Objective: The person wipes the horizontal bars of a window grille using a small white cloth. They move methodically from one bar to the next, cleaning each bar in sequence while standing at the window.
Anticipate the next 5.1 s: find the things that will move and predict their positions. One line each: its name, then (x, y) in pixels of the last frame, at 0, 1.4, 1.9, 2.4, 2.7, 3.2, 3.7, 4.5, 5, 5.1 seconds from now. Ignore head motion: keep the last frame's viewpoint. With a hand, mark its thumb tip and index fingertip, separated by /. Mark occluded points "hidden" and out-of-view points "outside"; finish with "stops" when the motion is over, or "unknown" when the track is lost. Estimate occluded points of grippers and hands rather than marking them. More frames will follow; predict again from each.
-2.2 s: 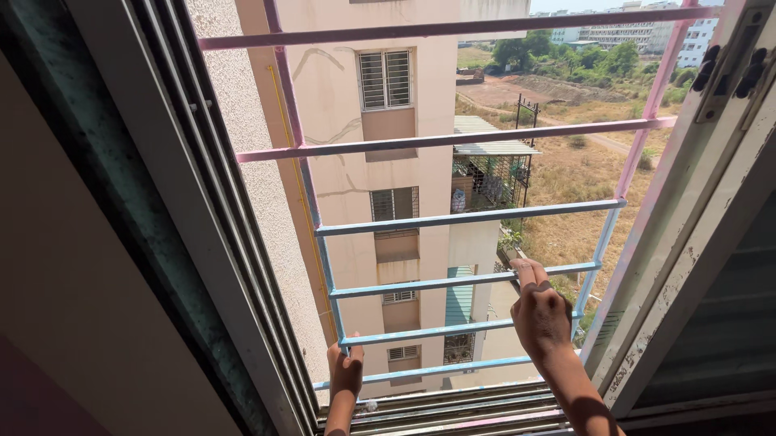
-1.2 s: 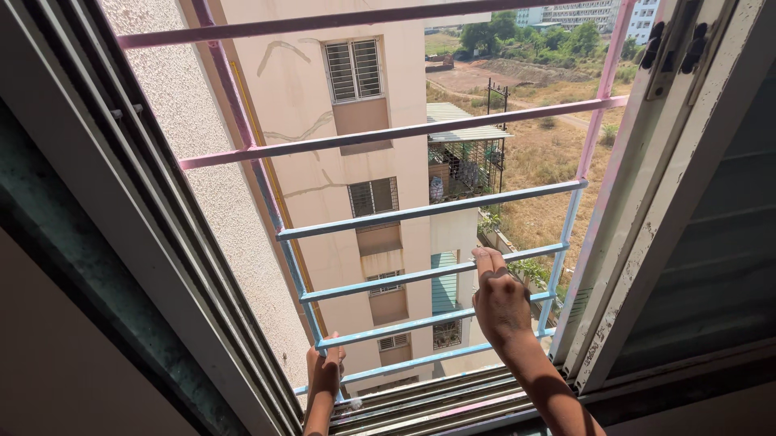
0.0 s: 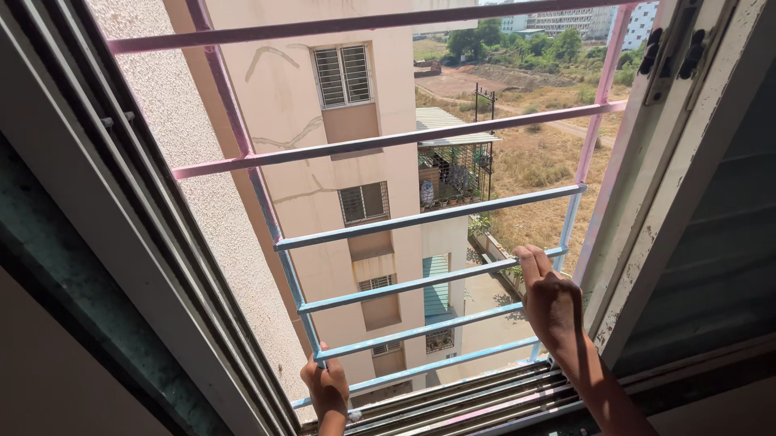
small white cloth: (519, 258) (500, 248) (539, 253) (468, 256) (530, 253) (495, 246) (430, 275) (494, 256) (472, 264) (518, 255)
left hand: (322, 338)/(334, 365) (324, 336)/(334, 368) (331, 335)/(337, 362) (341, 334)/(342, 362) stops
right hand: (541, 274)/(525, 247) (524, 294)/(508, 258) (528, 276)/(531, 239) (471, 299)/(470, 257) (508, 285)/(523, 243) (484, 295)/(486, 254) (467, 303)/(454, 261) (511, 282)/(504, 247) (501, 281)/(483, 258) (515, 284)/(513, 252)

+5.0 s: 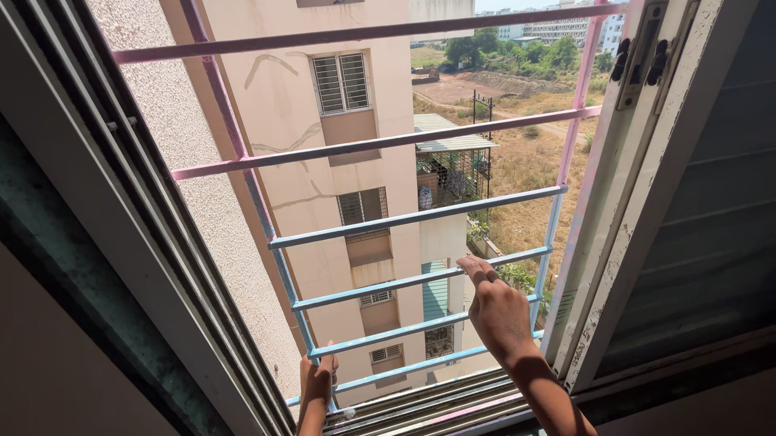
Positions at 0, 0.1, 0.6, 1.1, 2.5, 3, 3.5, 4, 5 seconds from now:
small white cloth: (462, 264) (507, 256) (399, 286) (476, 254) (493, 257) (488, 251) (496, 257) (492, 257) (479, 261)
right hand: (491, 281)/(473, 258) (504, 284)/(502, 252) (426, 291)/(393, 270) (487, 277)/(473, 242) (497, 287)/(494, 251) (508, 272)/(490, 246) (515, 275)/(505, 243) (505, 273)/(491, 245) (504, 280)/(488, 252)

